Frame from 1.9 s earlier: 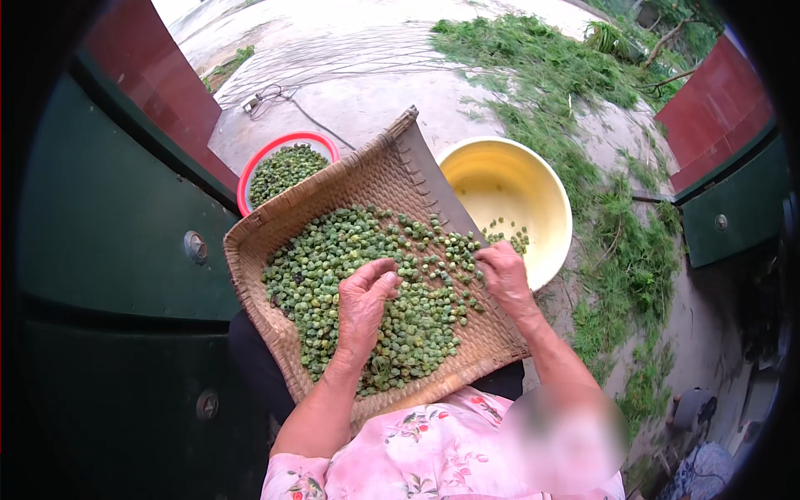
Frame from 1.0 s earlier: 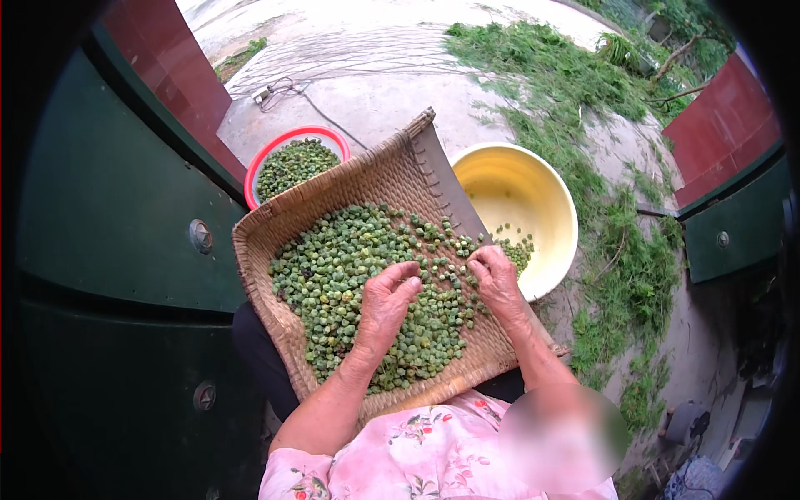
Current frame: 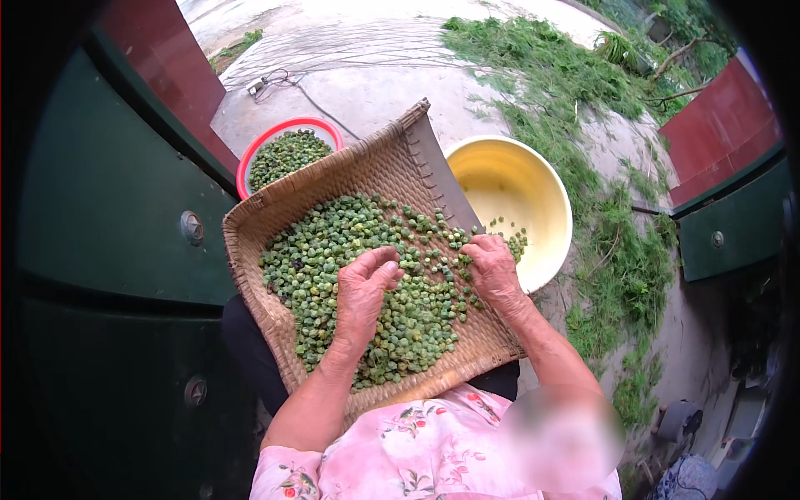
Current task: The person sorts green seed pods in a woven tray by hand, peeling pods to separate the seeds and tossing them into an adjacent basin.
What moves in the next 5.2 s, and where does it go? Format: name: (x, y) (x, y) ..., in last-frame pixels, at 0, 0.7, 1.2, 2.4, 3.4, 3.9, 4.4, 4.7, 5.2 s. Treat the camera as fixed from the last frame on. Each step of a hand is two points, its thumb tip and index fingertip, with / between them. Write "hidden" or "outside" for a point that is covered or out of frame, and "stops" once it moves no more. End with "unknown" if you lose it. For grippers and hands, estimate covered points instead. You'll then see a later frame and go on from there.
handful of green seed pods: (450, 244) (446, 244) (446, 243) (428, 234) (447, 238) (437, 239) (438, 237) (444, 239) (446, 248)
left hand: (393, 263)/(395, 250) (404, 269)/(407, 257) (403, 269)/(406, 258) (381, 253)/(384, 240) (357, 242)/(362, 230) stops
right hand: (475, 262)/(466, 250) (470, 259)/(469, 253) (467, 266)/(458, 261) (447, 234)/(445, 222) (584, 311)/(584, 303) (416, 218)/(410, 207) (414, 225)/(405, 214) (427, 236)/(425, 230) (426, 242)/(426, 235)

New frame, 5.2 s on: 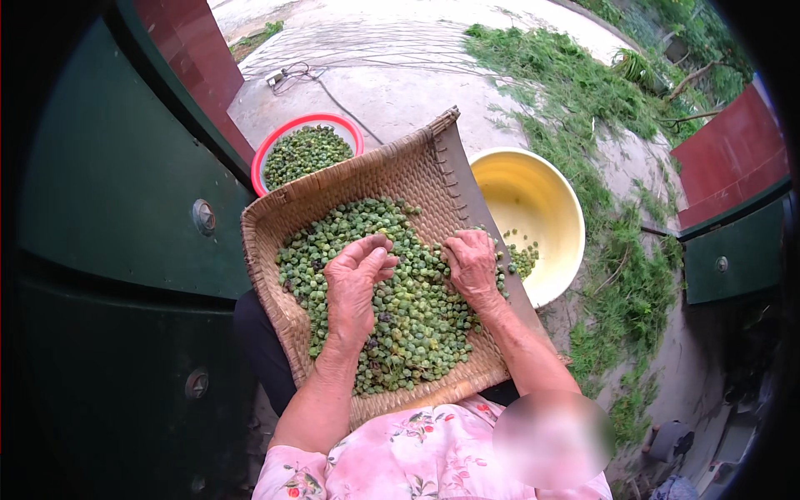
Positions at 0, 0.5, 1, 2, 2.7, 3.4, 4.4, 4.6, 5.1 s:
handful of green seed pods: (469, 259) (465, 249) (477, 248) (477, 249) (504, 253) (525, 253) hidden hidden hidden
left hand: (381, 248)/(384, 238) (387, 252)/(388, 240) (436, 283)/(439, 286) (403, 262)/(406, 254) (405, 264)/(408, 254) unknown
right hand: (447, 251)/(448, 244) (441, 231)/(447, 230) (498, 279)/(498, 279) (489, 279)/(488, 267) (479, 251)/(471, 240) (502, 295)/(493, 276) (463, 270)/(458, 256) (444, 266)/(433, 249) (451, 263)/(447, 247)

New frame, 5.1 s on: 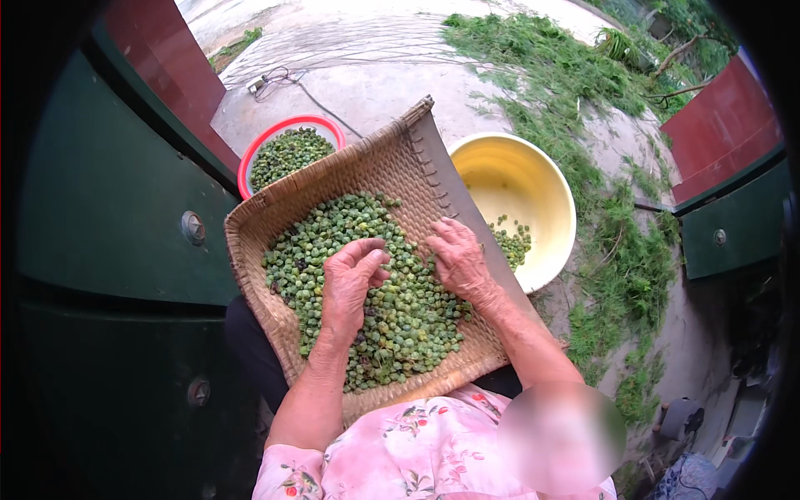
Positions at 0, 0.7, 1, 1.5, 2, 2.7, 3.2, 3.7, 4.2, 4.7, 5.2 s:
handful of green seed pods: (438, 260) (445, 266) (457, 268) (456, 268) (464, 260) (462, 257) (455, 271) (477, 277) (482, 279) (466, 280) (478, 281)
left hand: (378, 252)/(382, 242) (379, 252)/(383, 243) (379, 251)/(382, 242) (379, 251)/(383, 243) (381, 254)/(384, 245) (415, 276)/(419, 268) (396, 263)/(399, 253) unknown
right hand: (436, 253)/(430, 237) (430, 262)/(425, 251) (472, 254)/(469, 248) (470, 262)/(465, 248) (483, 258)/(482, 245) (471, 282)/(474, 272) (445, 271)/(441, 259) (490, 263)/(484, 250) (493, 283)/(488, 268) (480, 293)/(474, 277) (486, 288)/(479, 277)

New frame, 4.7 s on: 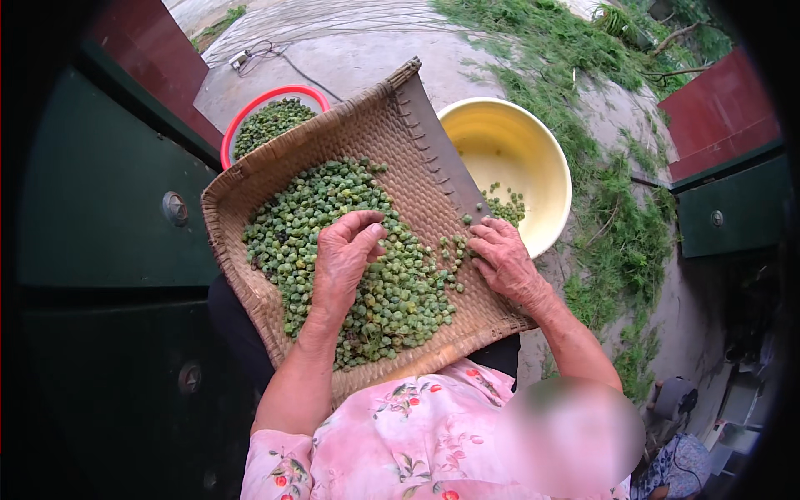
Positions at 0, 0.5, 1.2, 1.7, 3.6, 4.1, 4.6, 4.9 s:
handful of green seed pods: (460, 247) (472, 249) (477, 242) (482, 245) (507, 210) stops
right hand: (474, 262)/(468, 245) (480, 256)/(473, 245) (462, 269)/(450, 258) (504, 260)/(505, 232) (472, 222)/(467, 210) (504, 232)/(499, 223) (422, 269)/(403, 256) (403, 235)/(392, 214)

